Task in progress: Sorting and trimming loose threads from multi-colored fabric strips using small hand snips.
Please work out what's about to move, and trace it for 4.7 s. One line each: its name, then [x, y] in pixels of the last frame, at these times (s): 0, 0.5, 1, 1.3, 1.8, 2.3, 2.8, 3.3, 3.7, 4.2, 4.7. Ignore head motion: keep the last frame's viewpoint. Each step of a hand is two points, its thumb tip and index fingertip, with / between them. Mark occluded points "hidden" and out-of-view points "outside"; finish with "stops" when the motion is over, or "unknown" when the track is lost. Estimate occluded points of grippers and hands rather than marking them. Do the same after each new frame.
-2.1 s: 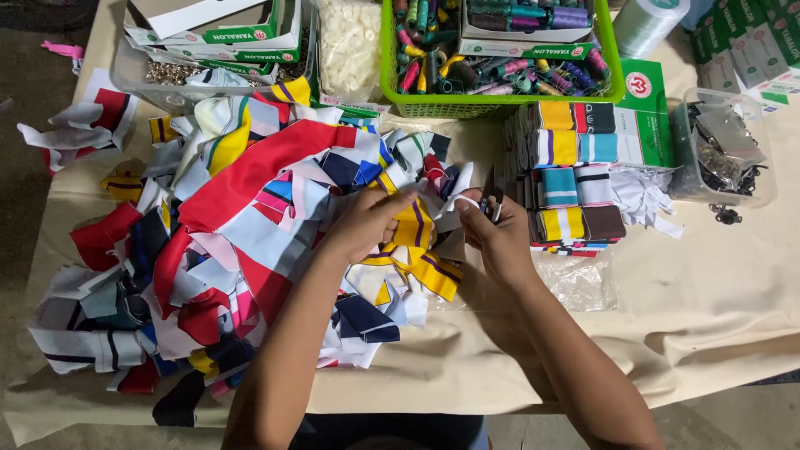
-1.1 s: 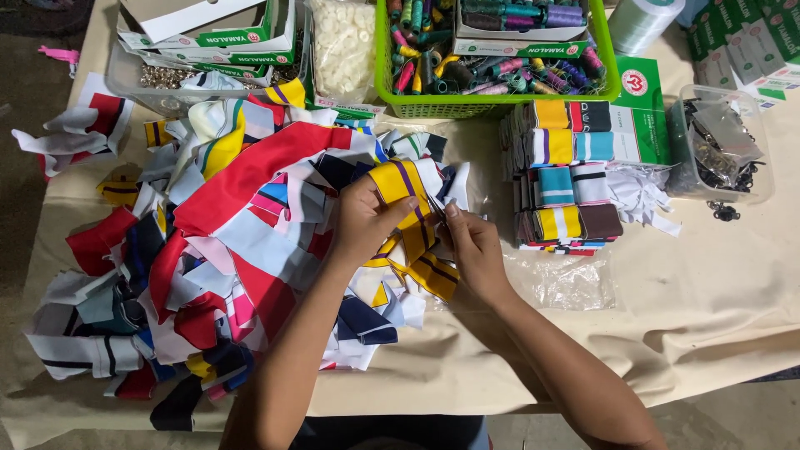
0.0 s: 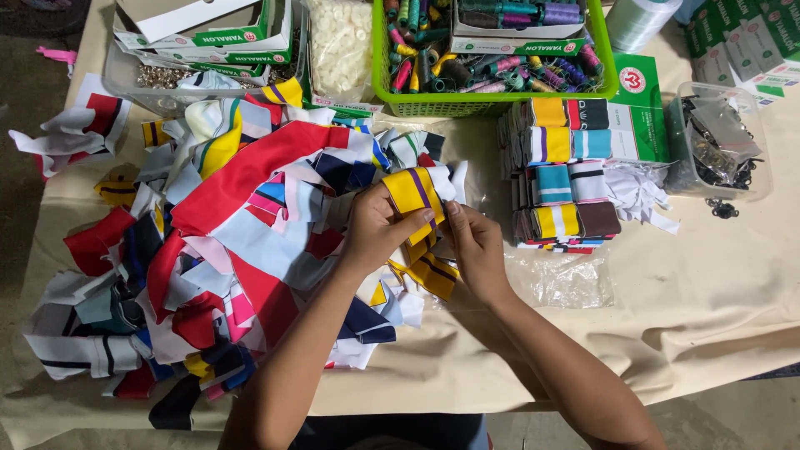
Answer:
yellow fabric strip with purple stripe and white edge: [418, 196] [420, 198] [424, 198] [425, 198] [427, 201] [428, 201] [428, 202] stops
left hand: [434, 215]/[422, 190] [437, 218]/[425, 193] [441, 224]/[430, 196] [441, 224]/[429, 194] [442, 228]/[431, 197] [441, 228]/[434, 197] [441, 231]/[434, 197] [445, 230]/[434, 196] [445, 230]/[435, 196] [443, 231]/[435, 197] [449, 233]/[442, 199]
right hand: [450, 195]/[426, 230] [458, 199]/[437, 234] [460, 202]/[438, 233] [461, 203]/[439, 232] [461, 203]/[439, 233] [463, 201]/[445, 234] stops

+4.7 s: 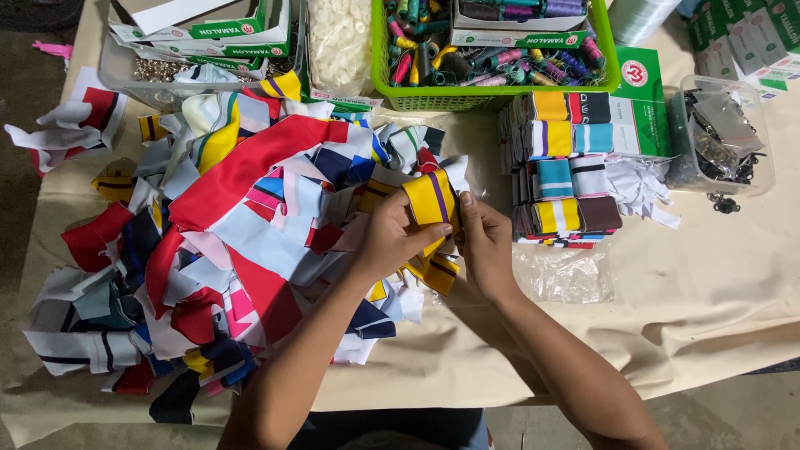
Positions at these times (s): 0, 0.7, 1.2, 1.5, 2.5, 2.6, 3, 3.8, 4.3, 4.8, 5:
yellow fabric strip with purple stripe and white edge: [432, 200] [434, 202] [434, 202] [434, 203] [422, 194] [412, 191] [430, 209] [394, 215] [454, 222] [425, 227] [410, 220]
small black thread snips: [460, 214] [461, 213] [462, 212] [462, 213] [458, 207] [467, 215] [475, 203] [459, 235] [501, 203] [470, 208] [468, 205]
left hand: [448, 228]/[442, 194] [449, 231]/[444, 198] [449, 235]/[445, 197] [447, 236]/[444, 197] [441, 231]/[432, 193] [441, 224]/[428, 183] [444, 253]/[437, 208] [354, 152]/[361, 154] [346, 150]/[361, 160] [414, 192]/[421, 211] [391, 173]/[394, 186]
right hand: [465, 190]/[449, 228] [468, 194]/[447, 224] [468, 189]/[446, 224] [467, 193]/[447, 225] [470, 191]/[445, 221] [482, 190]/[445, 210] [441, 200]/[445, 208] [453, 258]/[451, 260] [486, 223]/[465, 214] [441, 226]/[460, 242] [436, 219]/[439, 225]

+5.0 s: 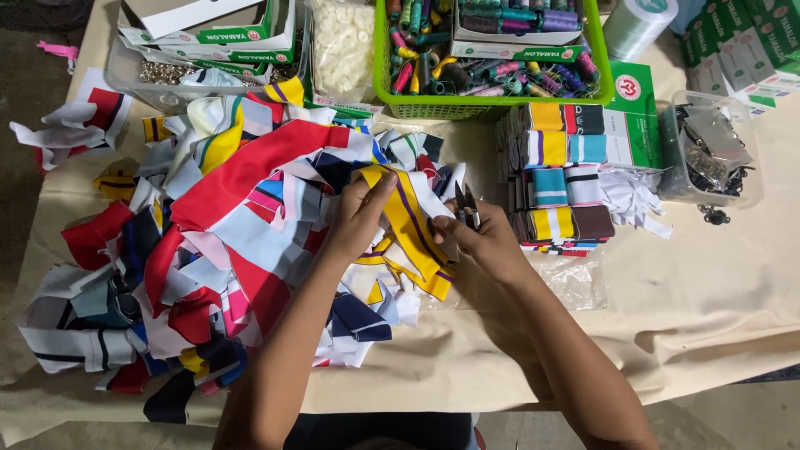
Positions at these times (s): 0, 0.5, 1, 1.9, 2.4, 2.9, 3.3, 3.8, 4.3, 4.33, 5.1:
yellow fabric strip with purple stripe and white edge: [410, 221] [396, 208] [405, 208] [433, 220] [428, 219] [399, 202] [396, 193] [401, 190] [407, 187] stops
small black thread snips: [468, 207] [489, 200] [488, 202] [483, 208] [477, 201] [450, 200] [439, 206] [441, 210] [445, 213] stops
left hand: [393, 174]/[395, 188] [361, 161]/[373, 167] [389, 168]/[395, 174] [397, 173]/[447, 191] [402, 183]/[419, 189] [393, 165]/[387, 156] [407, 191]/[387, 161] [421, 205]/[405, 176] [428, 213]/[413, 185] [428, 213]/[413, 184] [433, 219]/[421, 188]
right hand: [436, 220]/[439, 227] [452, 198]/[458, 210] [467, 189]/[472, 182] [443, 207]/[439, 210] [434, 207]/[439, 221] [447, 199]/[430, 191] [451, 197]/[433, 233] [450, 200]/[428, 228] stops

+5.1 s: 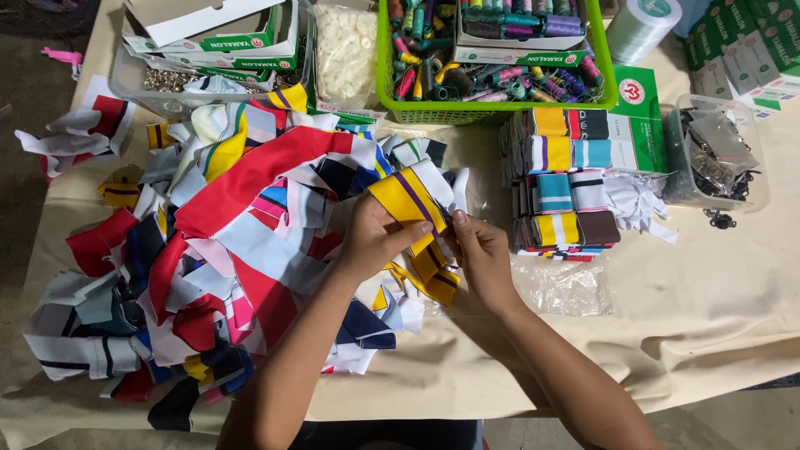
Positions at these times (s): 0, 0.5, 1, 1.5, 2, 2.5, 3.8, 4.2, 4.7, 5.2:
left hand: [436, 230]/[423, 198] [434, 234]/[423, 201] [440, 235]/[426, 202] [441, 236]/[427, 202] stops

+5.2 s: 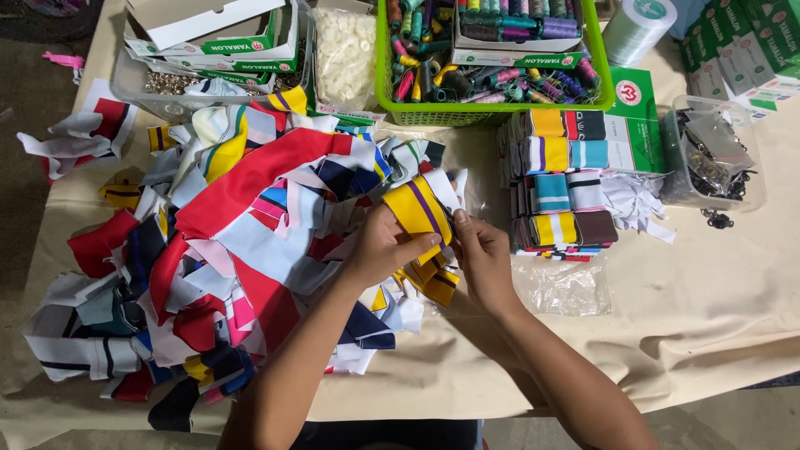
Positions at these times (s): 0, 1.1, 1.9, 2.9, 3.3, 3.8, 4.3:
left hand: [442, 242]/[431, 204] [442, 243]/[431, 205] [440, 244]/[429, 205] [448, 247]/[439, 209] [447, 251]/[438, 213] [449, 255]/[438, 214] [446, 261]/[439, 224]

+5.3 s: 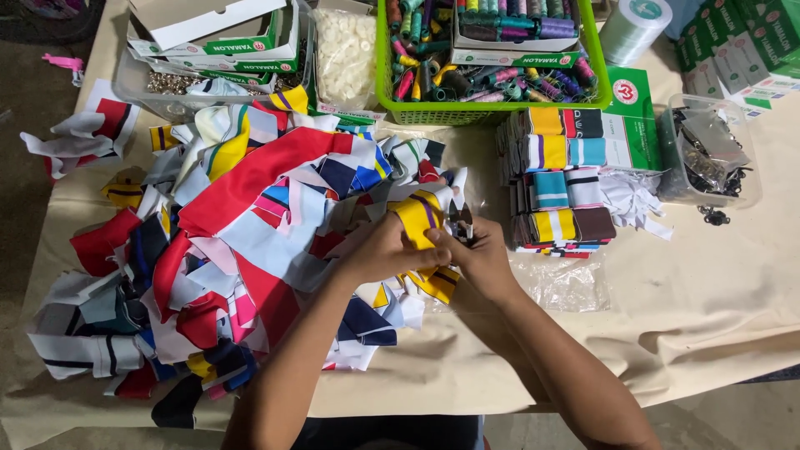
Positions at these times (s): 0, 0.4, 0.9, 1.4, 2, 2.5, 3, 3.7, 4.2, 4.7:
yellow fabric strip with purple stripe and white edge: [421, 221] [433, 243] [436, 243] [415, 229] [376, 222] [422, 229] [431, 243] [411, 228] [417, 217] [429, 209]
small black thread snips: [460, 225] [509, 226] [477, 212] [451, 220] [516, 210] [456, 226] [477, 218] [461, 201] [460, 200] [478, 202]
left hand: [456, 253]/[445, 225] [333, 159]/[340, 156] [404, 186]/[433, 233] [418, 200]/[413, 218] [326, 148]/[339, 155] [435, 214]/[427, 222] [420, 196]/[415, 219] [429, 182]/[414, 202] [434, 203]/[427, 199] [450, 247]/[437, 215]
right hand: [428, 232]/[438, 247] [473, 263]/[467, 242] [442, 225]/[440, 231] [428, 237]/[436, 250] [488, 195]/[492, 191] [424, 220]/[433, 213] [436, 220]/[450, 240] [431, 204]/[435, 219] [417, 209]/[428, 227] [428, 205]/[440, 220]

